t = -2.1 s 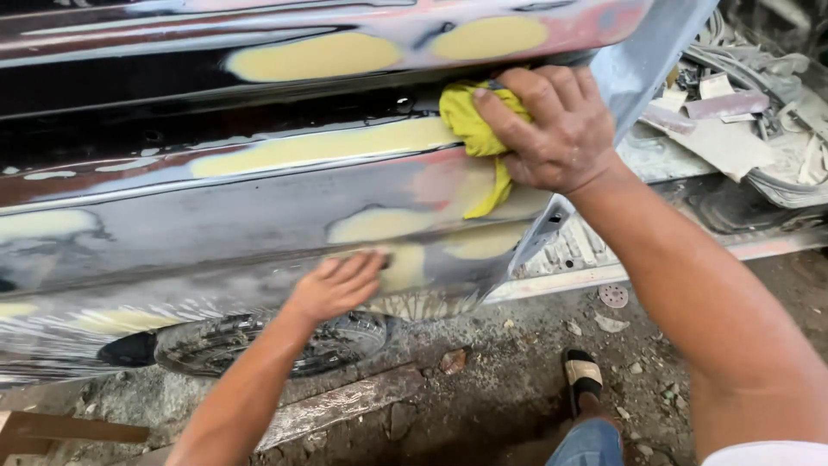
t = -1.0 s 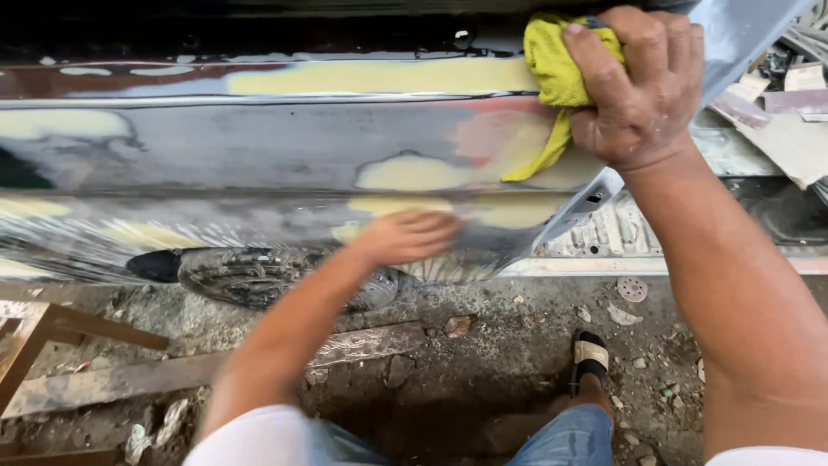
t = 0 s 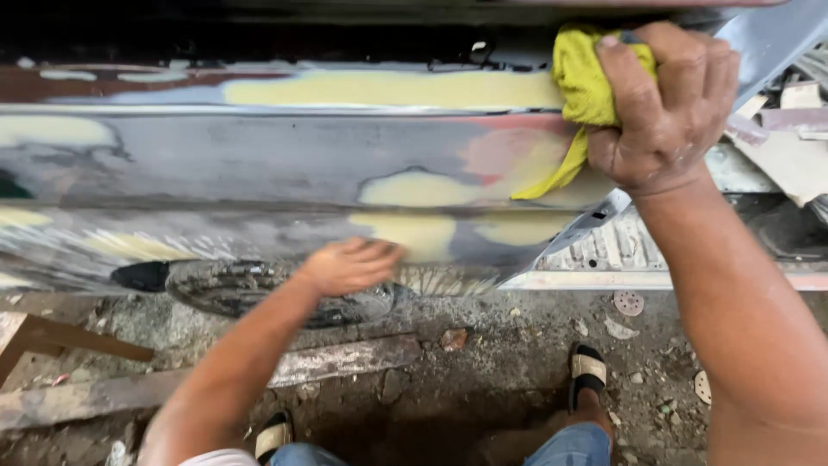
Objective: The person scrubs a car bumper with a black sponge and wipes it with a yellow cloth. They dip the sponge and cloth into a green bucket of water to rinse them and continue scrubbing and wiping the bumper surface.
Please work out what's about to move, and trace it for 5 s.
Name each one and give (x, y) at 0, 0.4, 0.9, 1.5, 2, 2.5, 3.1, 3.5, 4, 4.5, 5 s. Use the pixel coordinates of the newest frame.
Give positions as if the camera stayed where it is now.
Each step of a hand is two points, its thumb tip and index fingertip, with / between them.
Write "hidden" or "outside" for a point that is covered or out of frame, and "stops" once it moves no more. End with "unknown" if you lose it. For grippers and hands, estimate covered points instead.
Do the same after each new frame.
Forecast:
yellow cloth: (587, 83) (595, 84) (570, 95) (567, 97) (576, 94) (577, 96) (571, 99) (573, 99) (586, 99) (576, 100) (586, 99)
black sponge: hidden hidden hidden hidden hidden hidden hidden hidden (370, 242) (431, 228) (506, 210)
left hand: (343, 260)/(392, 265) (435, 256)/(463, 253) (521, 252)/(541, 246) (478, 269)/(510, 269) (326, 265)/(365, 265) (353, 247)/(391, 261) (477, 255)/(517, 259) (348, 254)/(408, 268) (346, 253)/(362, 251) (450, 235)/(475, 233) (499, 228)/(516, 223)
right hand: (601, 104)/(610, 48) (602, 109)/(619, 42) (564, 119)/(598, 58) (562, 120)/(594, 61) (574, 119)/(598, 60) (580, 126)/(598, 67) (572, 122)/(595, 68) (577, 115)/(601, 68) (594, 118)/(615, 66) (574, 122)/(606, 69) (585, 119)/(610, 68)

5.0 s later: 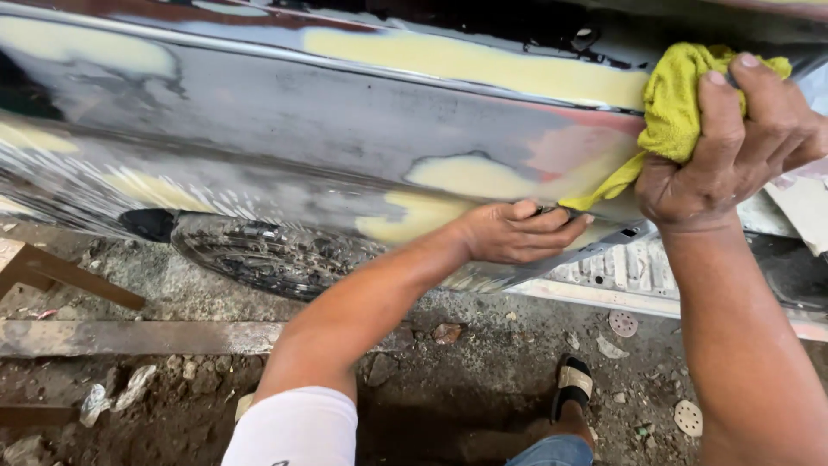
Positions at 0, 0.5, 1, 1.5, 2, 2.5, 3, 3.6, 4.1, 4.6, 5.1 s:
yellow cloth: (674, 104) (683, 105) (701, 102) (693, 104) (527, 133) (419, 152) (460, 233) (472, 235) (474, 233) (466, 235) (463, 239)
black sponge: (543, 210) (417, 200) (300, 192) (241, 203) (273, 187) (283, 192) (314, 202) (444, 217) (441, 217) (432, 220) (423, 220)
left hand: (533, 227)/(552, 224) (435, 224)/(452, 215) (304, 196)/(312, 201) (287, 196)/(272, 196) (316, 191)/(300, 186) (319, 191)/(297, 187) (345, 209)/(330, 203) (418, 220)/(408, 214) (426, 230)/(416, 220) (418, 231)/(412, 221) (407, 229)/(404, 223)
right hand: (667, 124)/(709, 75) (673, 125)/(720, 78) (689, 121)/(738, 78) (685, 118)/(739, 81) unknown

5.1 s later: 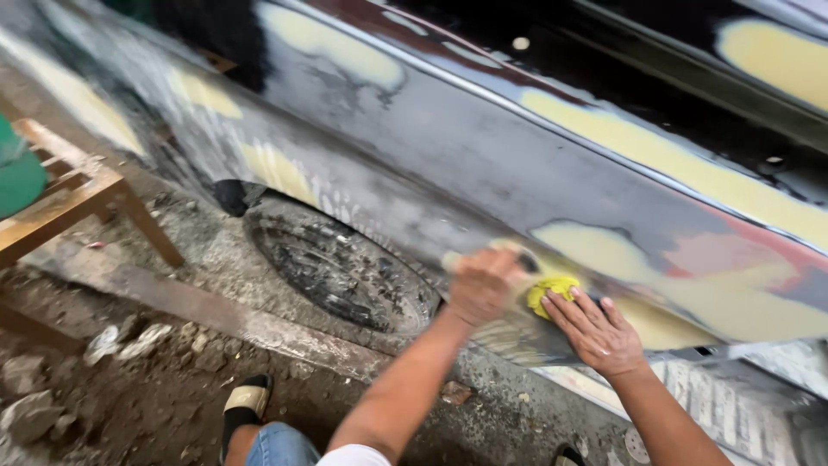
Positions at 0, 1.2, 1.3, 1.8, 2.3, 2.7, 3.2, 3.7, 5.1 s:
yellow cloth: (551, 293) (548, 294) (549, 294) (553, 294) (558, 294) (562, 293) (550, 295) (720, 223) (667, 344)
black sponge: (523, 263) (518, 228) (628, 274) (684, 297) (720, 289) (648, 195) (458, 121) (438, 147) (606, 295)
left hand: (504, 266)/(504, 259) (511, 236)/(495, 222) (590, 271)/(591, 257) (638, 297)/(661, 287) (661, 282)/(701, 272) (602, 221)/(608, 189) (473, 142)/(458, 123) (461, 153)/(437, 141) (608, 325)/(635, 324)
right hand: (577, 317)/(549, 292) (571, 324)/(551, 303) (568, 330)/(557, 312) (566, 328)/(557, 305) (555, 334)/(549, 320) (564, 323)/(547, 301) (569, 319)/(548, 292) (644, 242)/(721, 224) (635, 333)/(673, 350)

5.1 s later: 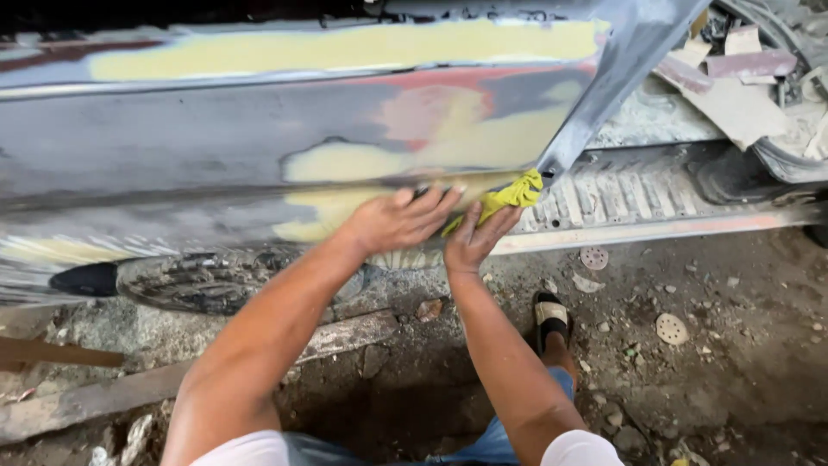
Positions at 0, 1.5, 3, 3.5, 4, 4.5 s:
yellow cloth: (507, 198) (496, 215) (472, 230) (472, 239) (475, 246) (474, 251)
left hand: (439, 217)/(457, 203) (389, 203)/(417, 196) (415, 204)/(458, 206) (356, 240)/(384, 228) (355, 244)/(396, 239) (422, 245)/(452, 236)
right hand: (477, 206)/(517, 198) (465, 221)/(505, 212) (450, 232)/(475, 224) (455, 239)/(477, 230) (464, 245)/(484, 236) (464, 250)/(480, 241)

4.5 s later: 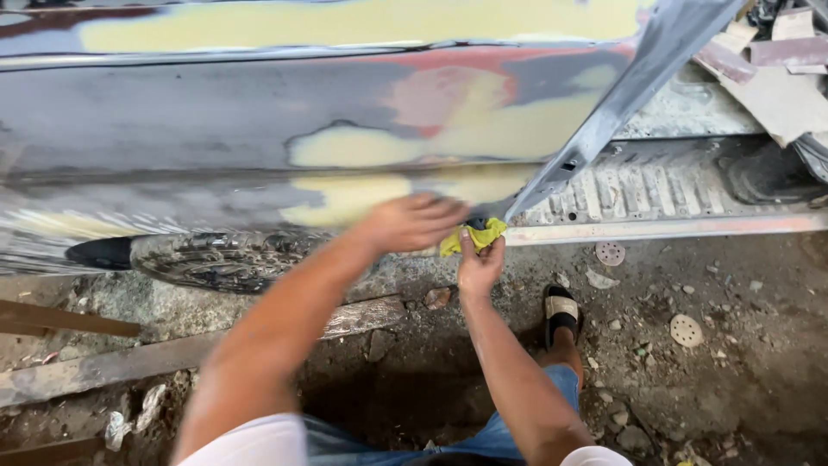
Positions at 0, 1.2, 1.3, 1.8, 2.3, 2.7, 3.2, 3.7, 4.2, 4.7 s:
yellow cloth: (476, 234) (489, 224) (482, 217) (292, 190) (515, 191) (515, 191) (513, 192) (529, 185) (555, 196) (510, 196)
black sponge: hidden hidden hidden (205, 192) (439, 188) (230, 201) (363, 180) (498, 167) (561, 153) hidden
left hand: (421, 226)/(453, 218) (472, 192)/(494, 178) (387, 181)/(419, 176) (228, 190)/(202, 191) (427, 197)/(423, 184) (268, 202)/(259, 199) (368, 191)/(365, 190) (485, 178)/(484, 167) (525, 184)/(535, 169) (458, 183)/(474, 164)
right hand: (466, 233)/(483, 224) (473, 219)/(492, 210) (475, 212)/(492, 205) (293, 210)/(285, 200) (494, 184)/(527, 173) (495, 184)/(526, 173) (496, 186)/(528, 175) (504, 192)/(531, 178) (509, 200)/(529, 184) (494, 194)/(518, 185)

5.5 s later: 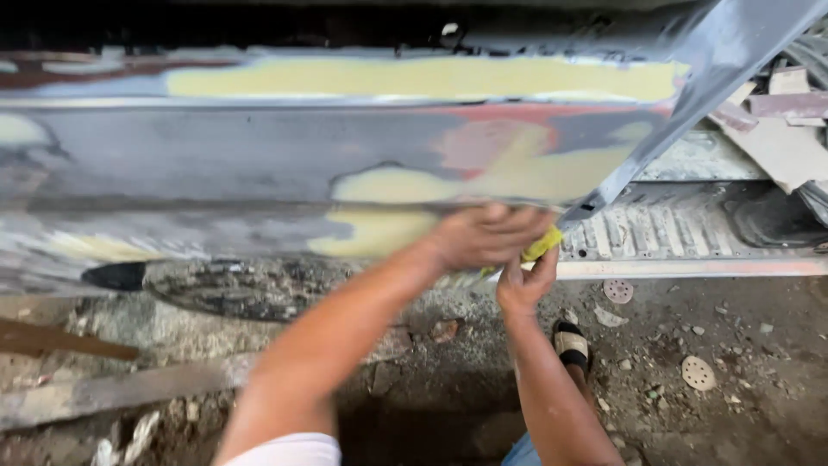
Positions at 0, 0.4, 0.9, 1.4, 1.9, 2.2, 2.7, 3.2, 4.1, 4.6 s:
yellow cloth: (538, 243) (532, 242) (522, 246) (525, 250) (526, 250) (532, 256) (556, 257) (570, 271) (462, 224) (485, 241)
black sponge: hidden hidden (388, 221) (321, 223) (486, 216) (396, 227) (341, 254) (319, 250) (274, 240) (253, 257)
left hand: (499, 230)/(528, 227) (474, 235)/(505, 224) (374, 233)/(401, 228) (314, 227)/(337, 223) (453, 230)/(484, 220) (380, 238)/(401, 231) (318, 275)/(360, 260) (420, 271)/(458, 259) (295, 245)/(274, 240) (272, 254)/(255, 257)
right hand: (515, 242)/(541, 228) (512, 244)/(536, 229) (509, 242)/(527, 236) (513, 244)/(534, 238) (514, 246)/(534, 236) (524, 251)/(543, 242) (550, 255)/(567, 245) (555, 266)/(572, 264) (433, 236)/(447, 242) (468, 265)/(459, 251)

